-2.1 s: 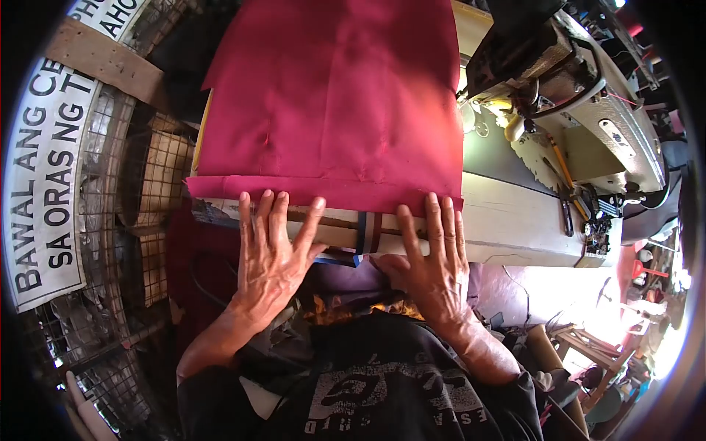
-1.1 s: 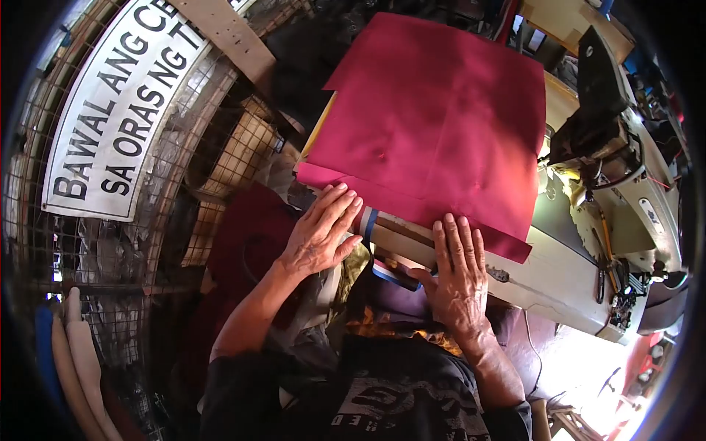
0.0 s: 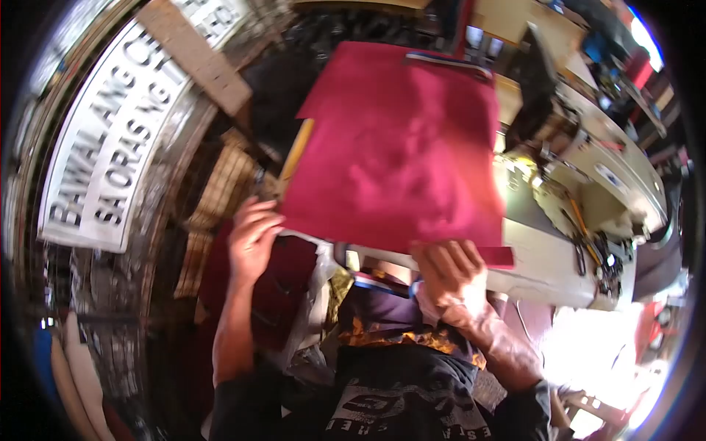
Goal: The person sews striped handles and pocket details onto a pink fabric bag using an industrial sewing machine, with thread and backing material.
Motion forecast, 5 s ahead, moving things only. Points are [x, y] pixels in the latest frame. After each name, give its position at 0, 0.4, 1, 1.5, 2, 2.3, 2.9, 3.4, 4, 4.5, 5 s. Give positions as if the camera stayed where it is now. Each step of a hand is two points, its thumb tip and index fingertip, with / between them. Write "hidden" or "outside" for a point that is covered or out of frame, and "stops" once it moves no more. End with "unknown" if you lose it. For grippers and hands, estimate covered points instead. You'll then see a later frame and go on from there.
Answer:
pink bag panel with striped handle: [392, 165] [212, 226] [381, 218] [368, 223] [380, 222] [384, 217] [389, 216] [387, 219] [389, 214] [388, 220] [393, 217]
left hand: [279, 225]/[280, 218] [74, 91]/[86, 72] [494, 186]/[499, 179] [484, 208]/[494, 179] [484, 204]/[494, 174] [485, 200]/[492, 169] [487, 203]/[494, 169] [487, 205]/[493, 174] [486, 194]/[494, 168] [473, 180]/[490, 168] [486, 199]/[493, 168]
right hand: [423, 268]/[422, 245] [359, 344]/[353, 289] [452, 299]/[471, 270] [460, 310]/[479, 272] [463, 307]/[482, 268] [471, 298]/[489, 265] [595, 254]/[612, 243] [594, 258]/[606, 246] [575, 260]/[578, 248] [486, 212]/[489, 205] [499, 235]/[502, 209]

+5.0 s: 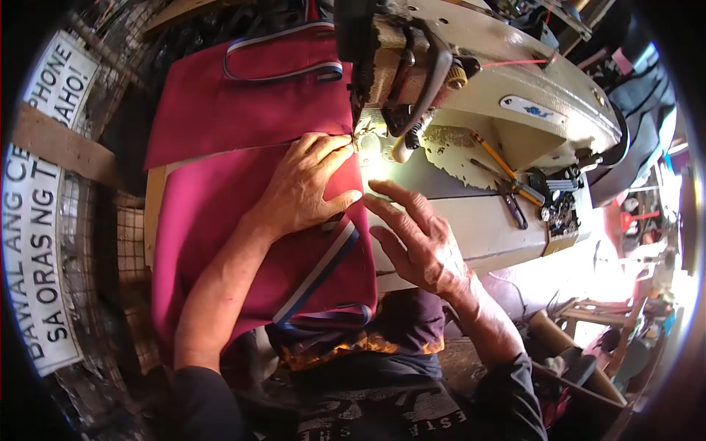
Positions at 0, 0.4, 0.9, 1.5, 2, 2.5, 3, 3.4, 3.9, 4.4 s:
pink bag panel with striped handle: [263, 243] [257, 241] [258, 234] [258, 231] [254, 225] stops
pink bag panel with striped handle: [254, 95] [254, 95] [254, 95] [254, 95] [254, 95] [229, 87] [230, 85] [231, 85] [208, 79] [21, 189]
dark thread snips: [515, 209] [515, 209] [515, 209] [515, 209] [515, 209] [443, 149] [376, 105] [374, 107] [438, 152] [503, 211]
left hand: [351, 191]/[350, 148] [350, 196]/[351, 162] [350, 201]/[350, 164] [343, 173]/[346, 139] [343, 163]/[343, 131] [338, 96]/[351, 80] [327, 92]/[338, 69] [328, 93]/[337, 68] [266, 20]/[263, 19] unknown
right hand: [375, 238]/[364, 208] [367, 255]/[361, 227] [371, 263]/[367, 238] [367, 236]/[361, 206] [494, 210]/[500, 189] [484, 190]/[480, 177] [412, 105]/[404, 93] [407, 92]/[398, 78] [492, 202]/[497, 177] [94, 122]/[82, 22]

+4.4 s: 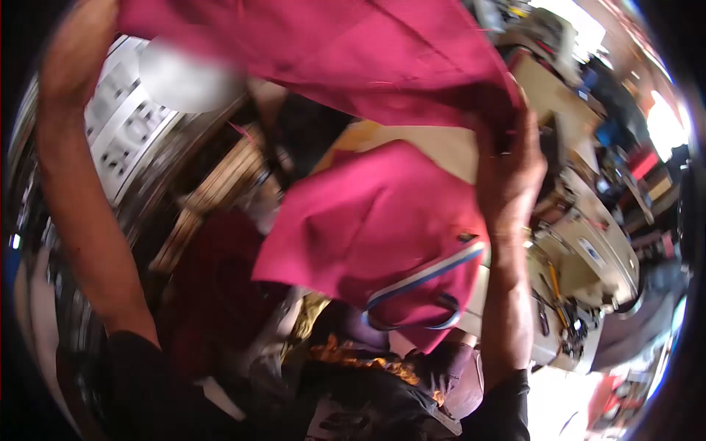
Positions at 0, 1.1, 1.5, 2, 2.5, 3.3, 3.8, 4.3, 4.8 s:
pink bag panel with striped handle: [377, 232] [377, 232] [377, 232] [377, 232] [388, 239] [383, 215] [386, 213] [388, 213] [379, 239]
pink bag panel with striped handle: [331, 53] [189, 261] [234, 292] stops
right hand: [467, 123]/[506, 82] [245, 241]/[231, 235] [493, 316]/[494, 301] [441, 355]/[440, 347] [462, 351]/[469, 340] [461, 300]/[459, 280] [464, 295]/[463, 284] [480, 301]/[479, 278] [437, 368]/[439, 346]

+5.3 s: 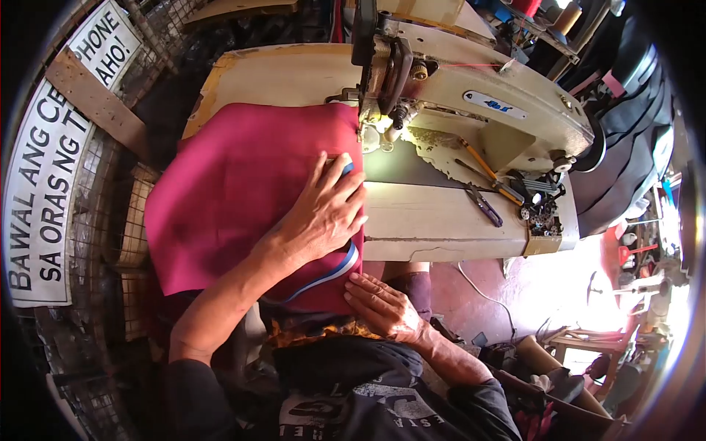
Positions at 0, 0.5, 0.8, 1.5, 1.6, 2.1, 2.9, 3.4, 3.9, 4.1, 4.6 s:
pink bag panel with striped handle: [259, 201] [264, 206] [265, 191] [273, 156] [272, 154] [272, 146] [280, 114] [279, 106] [279, 101] stops
left hand: [359, 215]/[364, 186] [352, 220]/[353, 183] [354, 198]/[353, 164] [348, 143]/[350, 116] [343, 142]/[347, 117] [348, 202]/[350, 173] [349, 156]/[350, 129] [349, 148]/[351, 126] [350, 137]/[356, 117] [347, 129]/[354, 112] [348, 127]/[357, 110]
right hand: [366, 315]/[350, 291] [367, 311]/[353, 294] [368, 294]/[356, 269] [366, 227]/[352, 198] [366, 228]/[353, 198] [368, 240]/[359, 214] [370, 188]/[358, 162] [360, 183]/[360, 156] [509, 198]/[526, 179] stops

